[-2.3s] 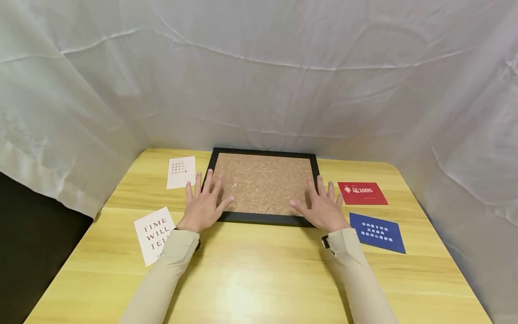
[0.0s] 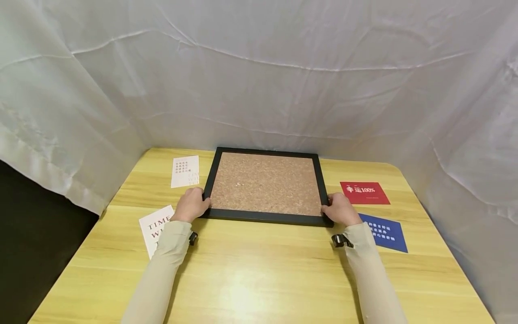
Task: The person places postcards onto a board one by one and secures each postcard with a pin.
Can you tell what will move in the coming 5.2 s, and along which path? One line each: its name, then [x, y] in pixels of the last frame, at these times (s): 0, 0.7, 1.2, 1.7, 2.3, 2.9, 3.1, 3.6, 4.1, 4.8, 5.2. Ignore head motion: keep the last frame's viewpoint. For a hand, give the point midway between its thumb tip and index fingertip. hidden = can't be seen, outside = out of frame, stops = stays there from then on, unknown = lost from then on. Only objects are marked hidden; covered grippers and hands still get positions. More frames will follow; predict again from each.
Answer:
left hand: [209, 201] [209, 200] [209, 200] [209, 201] [210, 200] [209, 200] [210, 200] [210, 200] [209, 201] [205, 170] [210, 164]

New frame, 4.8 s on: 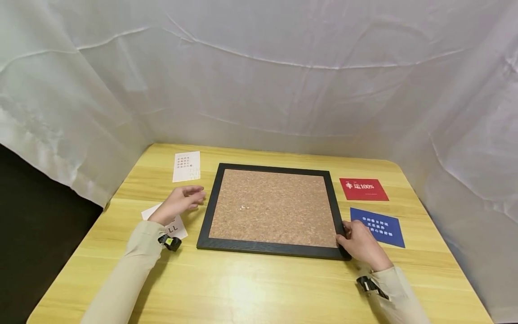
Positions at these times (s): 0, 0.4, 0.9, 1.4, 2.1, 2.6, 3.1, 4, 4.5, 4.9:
left hand: [205, 190] [212, 182] [219, 185] stops
right hand: [337, 231] [338, 232] [337, 233] [336, 234] [337, 233] [349, 226] [375, 217] [399, 222] [393, 231] [390, 233]

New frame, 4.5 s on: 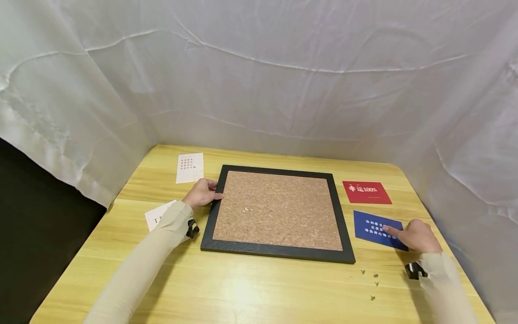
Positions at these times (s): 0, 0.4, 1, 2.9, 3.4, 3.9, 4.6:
blue postcard with white text: [380, 230] [381, 234] [385, 233] hidden hidden [361, 205] [337, 191]

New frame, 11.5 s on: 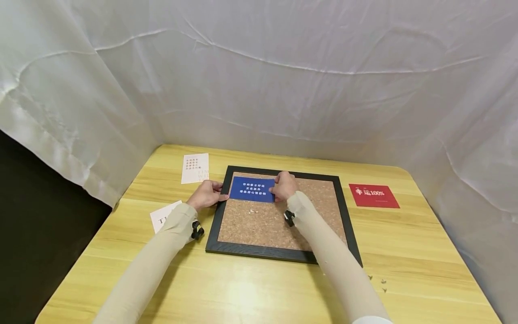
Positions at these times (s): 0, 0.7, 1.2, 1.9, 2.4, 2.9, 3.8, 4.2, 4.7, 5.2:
right hand: [274, 187] [274, 186] [274, 187] [274, 188] [273, 188] [273, 188] [273, 187] [273, 188] [278, 189] [287, 188]

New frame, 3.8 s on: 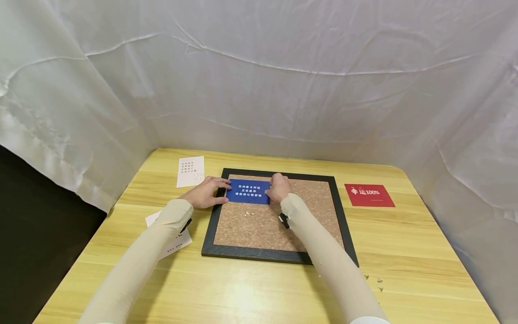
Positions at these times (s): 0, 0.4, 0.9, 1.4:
right hand: [269, 189] [269, 190] [274, 191] [282, 190]

